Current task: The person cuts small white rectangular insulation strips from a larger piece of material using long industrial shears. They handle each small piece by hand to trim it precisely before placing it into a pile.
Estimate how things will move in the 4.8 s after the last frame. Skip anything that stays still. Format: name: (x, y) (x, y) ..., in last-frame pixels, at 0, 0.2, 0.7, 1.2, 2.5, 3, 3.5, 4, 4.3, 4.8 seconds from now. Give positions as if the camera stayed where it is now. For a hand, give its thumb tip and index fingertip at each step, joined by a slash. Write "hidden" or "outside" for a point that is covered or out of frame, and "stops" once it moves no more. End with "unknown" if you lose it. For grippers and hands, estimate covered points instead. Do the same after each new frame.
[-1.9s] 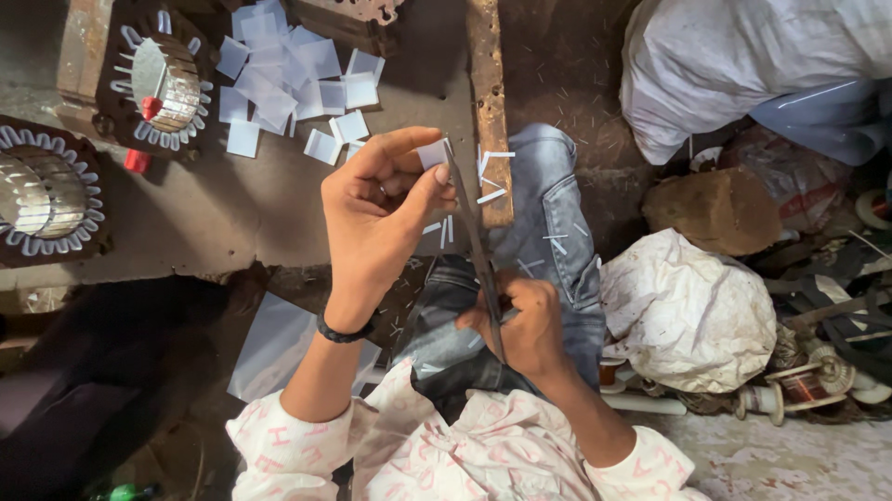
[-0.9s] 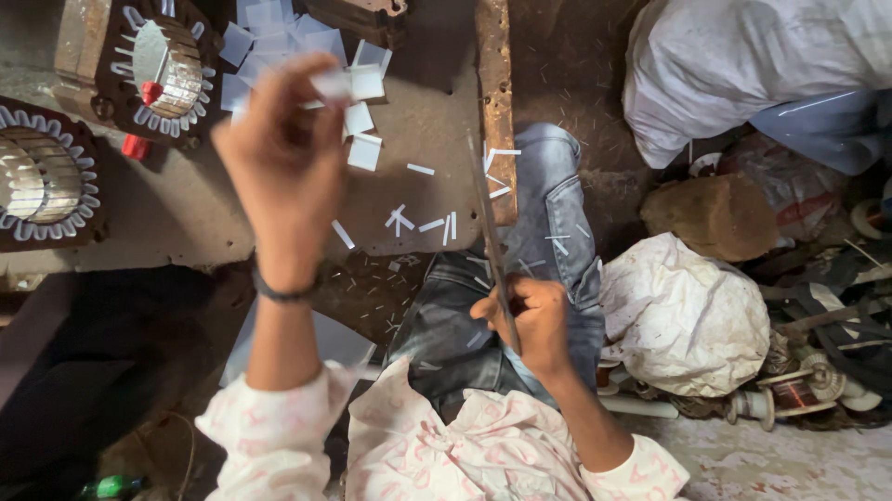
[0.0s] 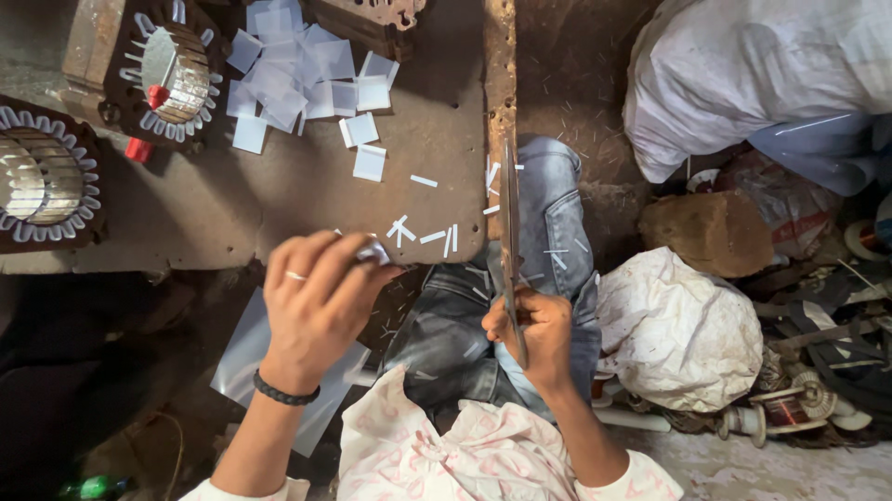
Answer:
long metal shears: (509, 257) (510, 258) (490, 264) (475, 276) (484, 277) (485, 274) (500, 261) (510, 258) (513, 251) (493, 263)
small white insulation piece: (374, 252) (387, 260) (422, 155) (428, 153) (425, 158) (450, 177) (393, 135) (325, 86) stops
small white insulation piece: (369, 163) (369, 163) (369, 163) (369, 163) (369, 163) (369, 163) (369, 163) (380, 195) (388, 265) (421, 170)
left hand: (393, 268)/(371, 254) (388, 276)/(377, 262) (415, 152)/(425, 127) (426, 156)/(429, 126) (423, 162)/(427, 134) (452, 179)/(454, 149) (326, 99)/(335, 73) (411, 251)/(383, 212) (378, 260)/(379, 247) (405, 161)/(418, 137)
right hand: (484, 311)/(493, 320) (486, 311)/(494, 323) (465, 342)/(482, 327) (457, 362)/(474, 338) (469, 362)/(482, 339) (477, 361)/(486, 342) (485, 324)/(496, 336) (491, 319)/(499, 330) (492, 310)/(502, 326) (477, 345)/(491, 332)

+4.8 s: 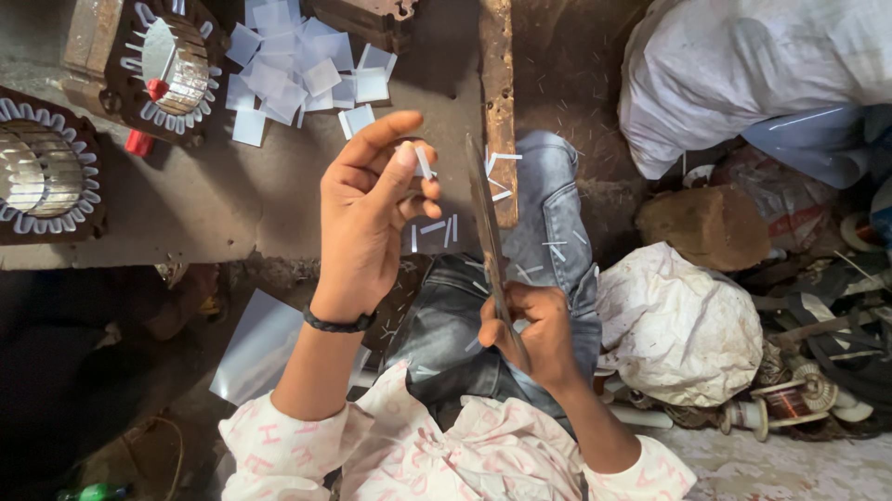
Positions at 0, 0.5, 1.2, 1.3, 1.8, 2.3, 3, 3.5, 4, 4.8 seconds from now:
long metal shears: (492, 256) (472, 273) (479, 267) (480, 267) (480, 269) (471, 274) (492, 257) stops
small white insulation piece: (420, 161) (408, 151) (434, 167) (434, 170) (411, 155) (415, 159) (425, 158) (443, 155) (451, 163) (444, 166)
left hand: (404, 152)/(417, 129) (405, 153)/(406, 121) (438, 170)/(437, 147) (428, 155)/(419, 147) (403, 157)/(410, 132) (415, 163)/(418, 130) (426, 165)/(416, 132) (447, 168)/(442, 132) (455, 178)/(450, 144) (448, 180)/(446, 147)
right hand: (477, 336)/(490, 325) (465, 358)/(480, 339) (456, 326)/(476, 334) (459, 332)/(484, 332) (467, 350)/(482, 331) (457, 358)/(476, 341) (470, 331)/(488, 320) (443, 318)/(484, 305) (452, 312)/(485, 307) (469, 312)/(489, 315)

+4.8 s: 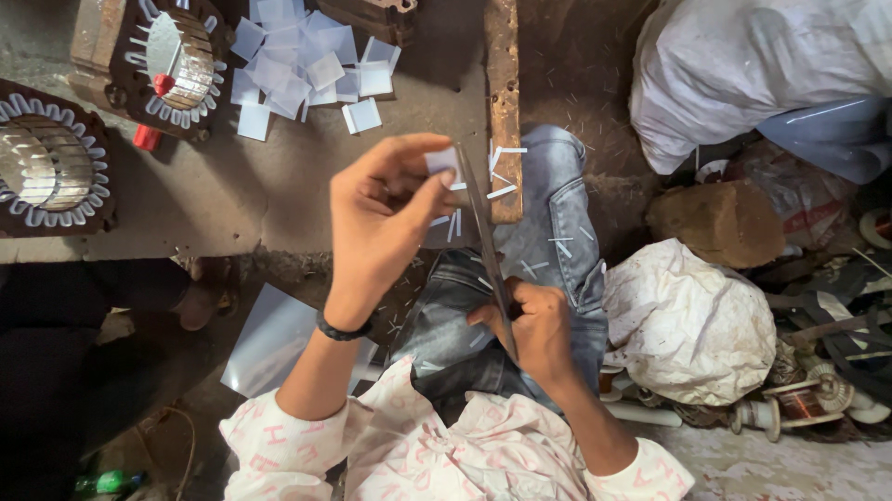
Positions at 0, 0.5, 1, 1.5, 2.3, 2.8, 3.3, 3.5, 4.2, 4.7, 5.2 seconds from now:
long metal shears: (489, 256) (489, 254) (500, 255) (476, 264) (477, 272) (475, 266) (479, 270) (471, 273) (474, 266) (486, 257) (486, 260)
small white insulation piece: (442, 161) (296, 97) hidden hidden hidden hidden hidden hidden hidden hidden hidden
small white insulation piece: (361, 116) (361, 116) (401, 245) (409, 169) (435, 172) (425, 171) (412, 169) (401, 160) (427, 177) (429, 172) (433, 153)
left hand: (447, 176)/(445, 142) (333, 121)/(334, 96) (385, 275)/(395, 249) (400, 172)/(406, 141) (438, 175)/(442, 144) (419, 150)/(419, 147) (403, 166)/(411, 149) (399, 161)/(404, 137) (437, 177)/(439, 151) (421, 157)/(417, 150) (429, 159)/(421, 121)
right hand: (469, 310)/(489, 313) (474, 303)/(480, 313) (472, 304)/(483, 314) (462, 346)/(483, 332) (460, 355)/(480, 336) (448, 336)/(474, 326) (460, 350)/(479, 330) (454, 356)/(476, 330) (451, 321)/(469, 336) (459, 324)/(479, 316) (452, 322)/(482, 311)

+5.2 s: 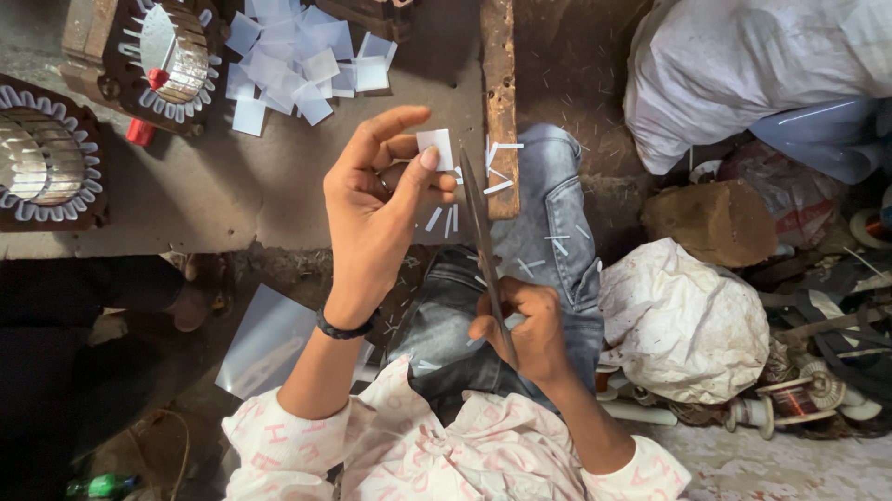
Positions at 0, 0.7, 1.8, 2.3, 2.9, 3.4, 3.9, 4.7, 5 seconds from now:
small white insulation piece: (435, 149) (445, 155) (448, 158) (383, 108) hidden hidden hidden hidden hidden
small white insulation piece: hidden hidden hidden hidden hidden hidden hidden (362, 236) (398, 135)
left hand: (431, 156)/(422, 117) (452, 166)/(445, 133) (456, 172)/(449, 143) (391, 128)/(383, 97) (286, 102)/(267, 70) (327, 128)/(309, 113) (335, 141)/(306, 124) (355, 240)/(351, 224) (390, 141)/(393, 98)
right hand: (453, 320)/(482, 309) (448, 311)/(486, 300) (458, 304)/(486, 309) (459, 300)/(488, 309) (468, 291)/(477, 301) (477, 291)/(474, 296) (464, 291)/(477, 298) (473, 296)/(476, 304) (467, 329)/(482, 311)

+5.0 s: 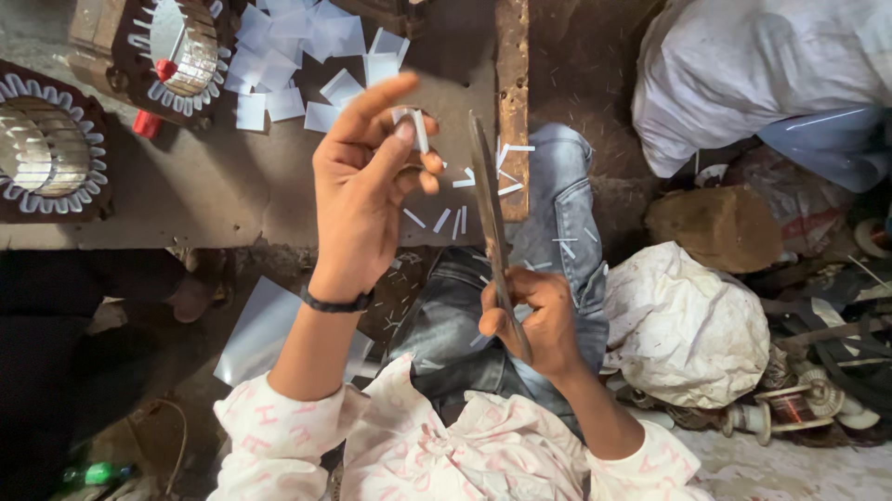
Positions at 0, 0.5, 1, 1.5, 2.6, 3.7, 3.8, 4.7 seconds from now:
long metal shears: (493, 239) (472, 256) (487, 250) (500, 245) (487, 252) (499, 244) (493, 248) (493, 240)
small white insulation piece: (413, 128) (417, 125) (452, 155) (421, 138) (452, 158) (439, 125) (438, 129) (454, 141)
left hand: (405, 133)/(408, 90) (415, 125)/(419, 84) (457, 158)/(462, 124) (424, 128)/(414, 113) (458, 157)/(461, 129) (443, 134)/(442, 98) (445, 134)/(444, 101) (466, 154)/(459, 116)
right hand: (474, 324)/(489, 307) (462, 343)/(476, 323) (472, 338)/(484, 321) (472, 318)/(492, 312) (465, 327)/(483, 320) (465, 312)/(490, 301) (458, 312)/(489, 302) (451, 295)/(490, 290)

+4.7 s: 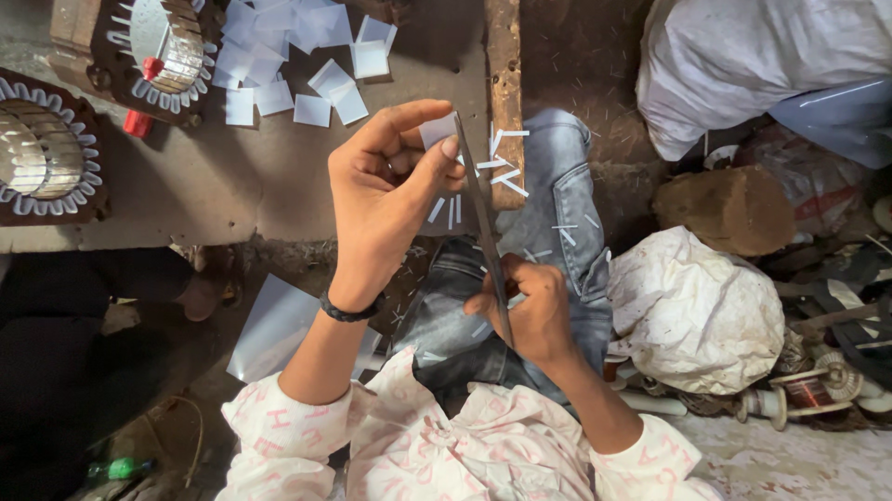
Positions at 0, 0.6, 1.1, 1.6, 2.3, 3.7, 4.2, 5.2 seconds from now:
long metal shears: (485, 232) (485, 236) (491, 226) (496, 229) (496, 231) (461, 247) (470, 243) (465, 251)
small white insulation piece: (348, 104) (348, 104) (348, 104) (332, 115) (351, 109) (408, 136) (425, 147) (390, 128)
small stack of white insulation pieces: (369, 58) (369, 58) (369, 58) (369, 58) (367, 73) (382, 78) stops
left hand: (452, 146)/(443, 106) (446, 147)/(441, 113) (273, 48)/(265, 22) (355, 149)/(333, 139) (395, 167)/(356, 122) (406, 138)/(409, 97) (431, 149)/(434, 115) (388, 128)/(389, 88)
right hand: (444, 290)/(484, 284) (456, 288)/(484, 295) (482, 278)/(476, 288) (484, 286)/(483, 292) (478, 281)/(478, 287) (450, 345)/(468, 321) (449, 303)/(464, 315) (458, 342)/(472, 320)

